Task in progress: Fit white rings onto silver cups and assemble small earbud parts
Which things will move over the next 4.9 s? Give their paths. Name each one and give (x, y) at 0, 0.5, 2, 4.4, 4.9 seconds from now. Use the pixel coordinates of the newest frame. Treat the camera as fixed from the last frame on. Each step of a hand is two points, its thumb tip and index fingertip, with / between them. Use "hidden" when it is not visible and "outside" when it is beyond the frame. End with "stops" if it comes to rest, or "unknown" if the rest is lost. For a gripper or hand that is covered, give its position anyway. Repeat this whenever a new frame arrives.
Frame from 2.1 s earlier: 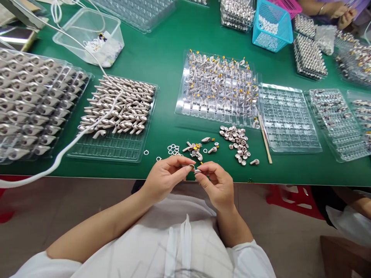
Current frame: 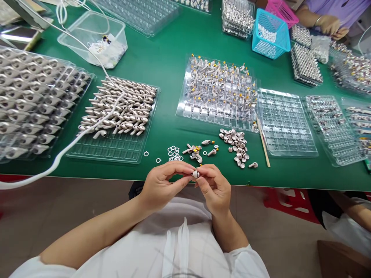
silver earbud with stem: (195, 175) (196, 175) (199, 178) outside outside
right hand: (200, 180)/(197, 172) (200, 179)/(197, 173) (199, 182)/(197, 177) (358, 179)/(359, 181) unknown

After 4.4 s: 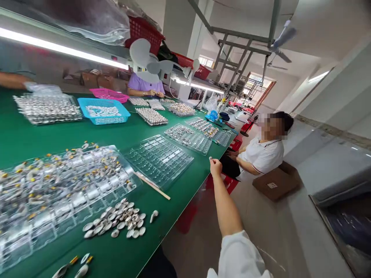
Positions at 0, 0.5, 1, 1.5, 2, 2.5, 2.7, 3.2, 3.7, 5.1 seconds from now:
silver earbud with stem: (211, 158) (208, 157) (204, 155) hidden hidden hidden hidden hidden hidden hidden
silver earbud with orange flex tab: (83, 269) (83, 269) (83, 269) (83, 269) (87, 271) outside outside outside outside outside

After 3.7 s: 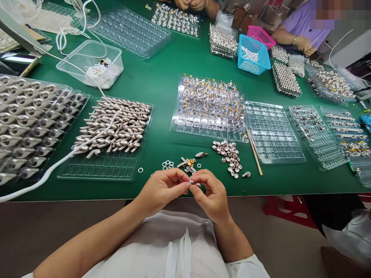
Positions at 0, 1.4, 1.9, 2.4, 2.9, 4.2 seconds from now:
silver earbud with orange flex tab: (194, 184) (194, 191) (192, 192) (191, 195) (199, 194) (222, 192)
small white ring: hidden hidden hidden hidden (168, 168) (222, 189)
left hand: (191, 185)/(189, 186) (187, 187)/(191, 190) (185, 189)/(188, 194) (183, 188)/(186, 194) (163, 170)/(166, 172) (221, 164)/(221, 165)
right hand: (193, 187)/(192, 184) (195, 184)/(196, 190) (193, 188)/(193, 192) (190, 191)/(192, 194) (198, 191)/(199, 195) (224, 189)/(224, 193)

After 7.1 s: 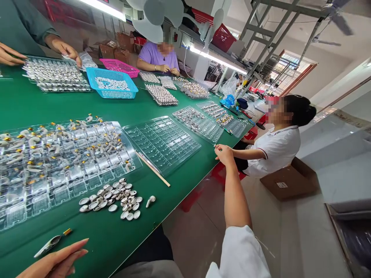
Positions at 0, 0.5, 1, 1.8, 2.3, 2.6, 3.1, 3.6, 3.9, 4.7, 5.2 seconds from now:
silver earbud with stem: hidden hidden (138, 211) outside outside outside outside outside outside outside outside
small dark earbud component: hidden hidden hidden hidden (49, 274) (75, 262) outside stops
right hand: (214, 147)/(216, 148) (217, 148)/(216, 149) (146, 217)/(136, 221) outside (72, 264)/(63, 273) (89, 248)/(92, 254) outside outside outside outside outside

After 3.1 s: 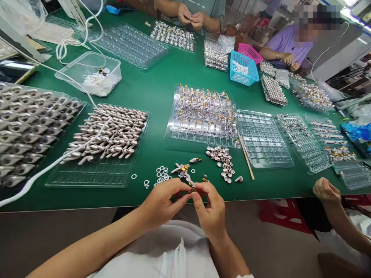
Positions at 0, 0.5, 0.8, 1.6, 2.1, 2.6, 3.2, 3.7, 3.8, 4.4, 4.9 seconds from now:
silver earbud with stem: (192, 188) (192, 197) (192, 189) (191, 183) (191, 184) (191, 186) (191, 190) (190, 190) (190, 190) (190, 193) (187, 194)
left hand: (189, 194)/(191, 193) (191, 195)/(192, 189) (192, 192)/(194, 194) (190, 184)/(189, 190) (190, 182)/(187, 191) (189, 185)/(189, 191) (189, 191)/(190, 197) (189, 191)/(191, 195) (189, 191)/(192, 194) (187, 194)/(192, 197) (185, 194)/(187, 201)
right hand: (197, 195)/(195, 188) (199, 198)/(195, 197) (196, 194)/(195, 191) (196, 187)/(194, 186) (198, 187)/(197, 189) (197, 189)/(195, 191) (194, 191)/(196, 190) (195, 191)/(192, 191) (195, 191)/(192, 192) (194, 195)/(192, 194) (191, 196)/(191, 197)

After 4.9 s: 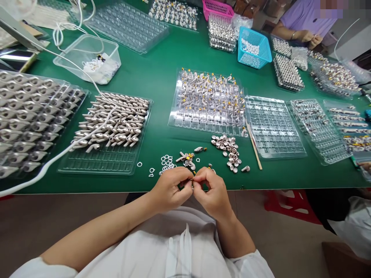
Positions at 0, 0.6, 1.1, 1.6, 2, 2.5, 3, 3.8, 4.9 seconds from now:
left hand: (190, 182)/(192, 189) (191, 172)/(194, 178) (191, 176)/(194, 180) (192, 178)/(199, 178) (191, 179)/(192, 182) (193, 180)/(191, 183) (191, 178)/(192, 180) (192, 177)/(189, 189) (196, 177)/(184, 189)
right hand: (196, 184)/(196, 185) (194, 186)/(197, 181) (198, 180)/(198, 176) (201, 176)/(200, 172) (198, 179)/(196, 173) (199, 181)/(195, 176) (199, 179)/(195, 174) (199, 184)/(194, 177) (195, 185)/(193, 179)

